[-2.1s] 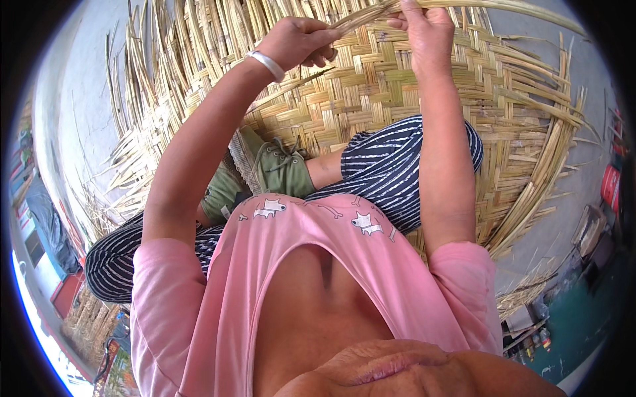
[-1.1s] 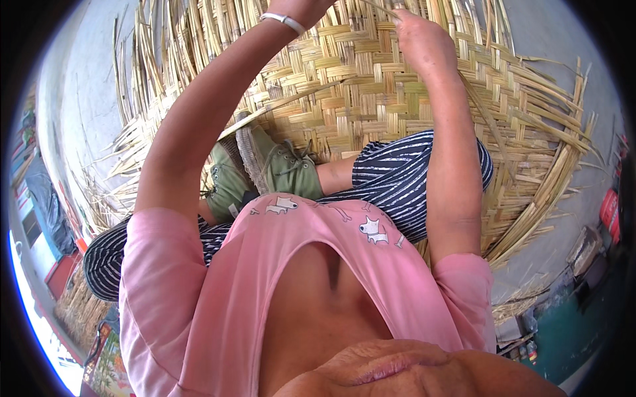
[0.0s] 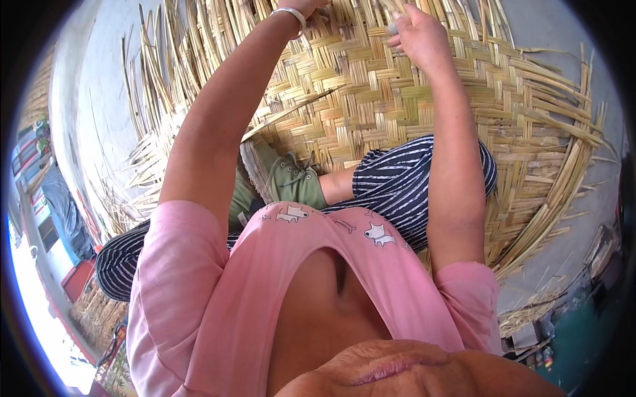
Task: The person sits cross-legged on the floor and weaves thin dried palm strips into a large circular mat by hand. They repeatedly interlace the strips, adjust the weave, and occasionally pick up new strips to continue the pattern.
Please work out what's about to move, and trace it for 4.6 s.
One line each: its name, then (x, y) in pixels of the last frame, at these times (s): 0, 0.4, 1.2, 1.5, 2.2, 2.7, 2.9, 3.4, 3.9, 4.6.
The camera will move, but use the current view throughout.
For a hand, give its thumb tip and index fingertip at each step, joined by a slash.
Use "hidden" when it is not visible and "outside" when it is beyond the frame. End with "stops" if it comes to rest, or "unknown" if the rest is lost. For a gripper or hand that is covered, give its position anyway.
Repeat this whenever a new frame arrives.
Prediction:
long dried palm strip: (399, 12) (396, 11) (402, 4) (389, 9) (425, 54) (448, 26) (444, 19) (447, 22) (399, 23) outside
left hand: (325, 1)/(325, 7) outside outside outside outside (308, 29)/(306, 29) (304, 30)/(302, 31) (305, 30)/(305, 27) (326, 36)/(324, 31) (391, 22)/(380, 17)
right hand: (401, 21)/(397, 18) (393, 15)/(395, 10) (399, 12)/(395, 15) (384, 17)/(386, 8) (365, 19)/(369, 17) (382, 18)/(385, 19) (385, 18)/(381, 22) (390, 16)/(389, 22) (420, 21)/(420, 25) outside

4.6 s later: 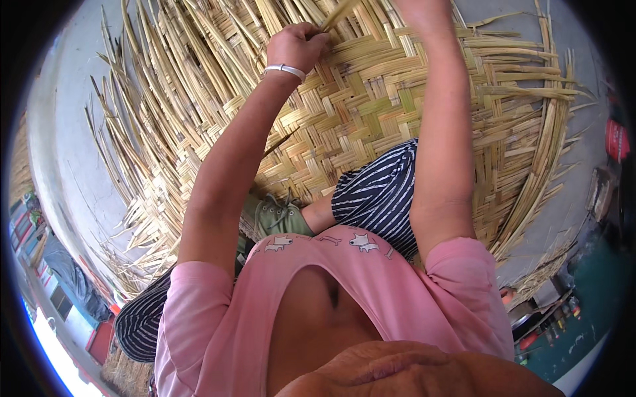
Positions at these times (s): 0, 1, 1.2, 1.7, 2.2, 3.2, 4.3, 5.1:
long dried palm strip: (348, 6) (310, 12) (316, 10) (346, 15) (350, 20) (410, 20) (419, 28) (419, 28)
left hand: (331, 37)/(320, 35) (325, 34)/(316, 38) (329, 35)/(319, 37) (330, 35)/(323, 36) (332, 34)/(320, 37) (327, 36)/(322, 31) (387, 7)/(384, 15) (391, 14)/(384, 14)
right hand: outside outside outside outside outside (432, 19)/(431, 14) outside outside

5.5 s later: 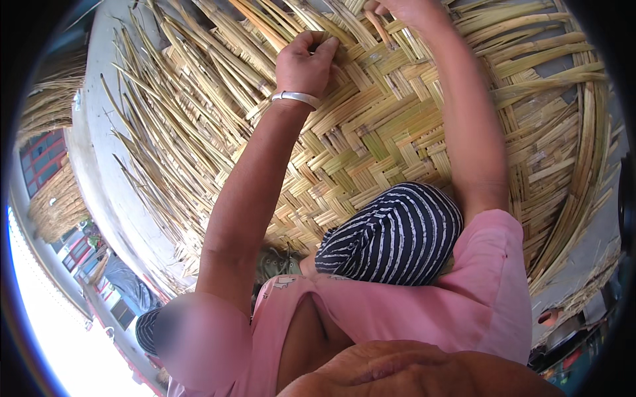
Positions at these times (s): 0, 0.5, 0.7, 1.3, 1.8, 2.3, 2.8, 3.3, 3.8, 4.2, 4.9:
left hand: (334, 39)/(330, 40) (332, 53)/(323, 42) (334, 63)/(329, 48) outside outside outside (388, 11)/(373, 9) outside outside (384, 8)/outside (373, 20)/(362, 0)
right hand: outside (410, 6)/(393, 4) (415, 13)/(399, 17) (401, 21)/(395, 17) (398, 29)/(395, 18) outside outside outside outside outside outside

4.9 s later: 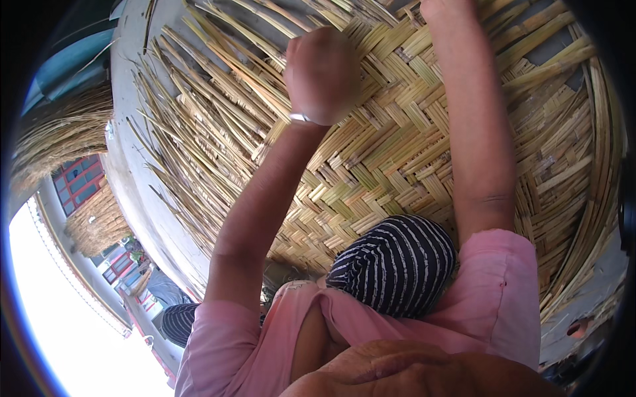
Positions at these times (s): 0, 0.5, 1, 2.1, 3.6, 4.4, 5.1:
tapered dried palm strip: (257, 256) (257, 256) (257, 256) (257, 256) (241, 244) (235, 282) (253, 221)
left hand: (345, 48)/(331, 29) (365, 67)/(351, 43) (378, 62)/(344, 34) (267, 258)/(248, 236) (243, 247)/(254, 245) (232, 284)/(244, 280) (255, 237)/(261, 235)

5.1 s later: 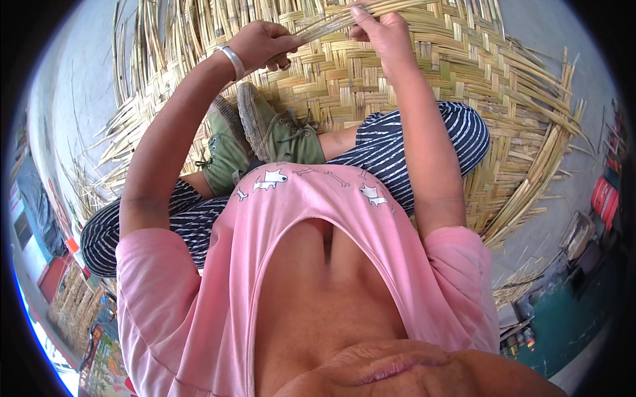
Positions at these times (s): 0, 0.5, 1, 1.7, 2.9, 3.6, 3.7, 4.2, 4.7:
tapered dried palm strip: (328, 26) (313, 28) (307, 19) (333, 27) hidden (219, 57) stops
left hand: (302, 42)/(292, 50) (268, 45)/(262, 53) (228, 53)/(220, 55) (285, 44)/(280, 50) (230, 1)/outside (239, 4)/(243, 3) (240, 2)/(243, 1) outside outside
right hand: (352, 15)/(349, 13) (376, 8)/(379, 16) (389, 1)/(388, 9) (370, 11)/(373, 17) outside outside outside outside outside

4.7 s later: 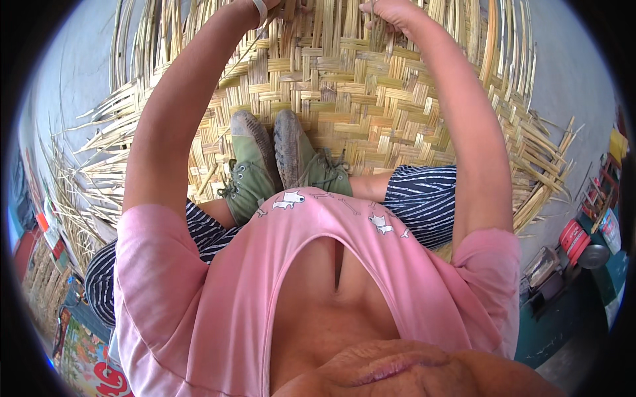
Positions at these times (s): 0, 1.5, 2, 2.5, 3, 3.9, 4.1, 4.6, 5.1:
tapered dried palm strip: (243, 58) (254, 50) (250, 58) (254, 50) (250, 33) (238, 20) (264, 13) (255, 22) outside
right hand: (360, 7)/(367, 11) (370, 5)/(373, 4) outside outside outside outside outside outside outside

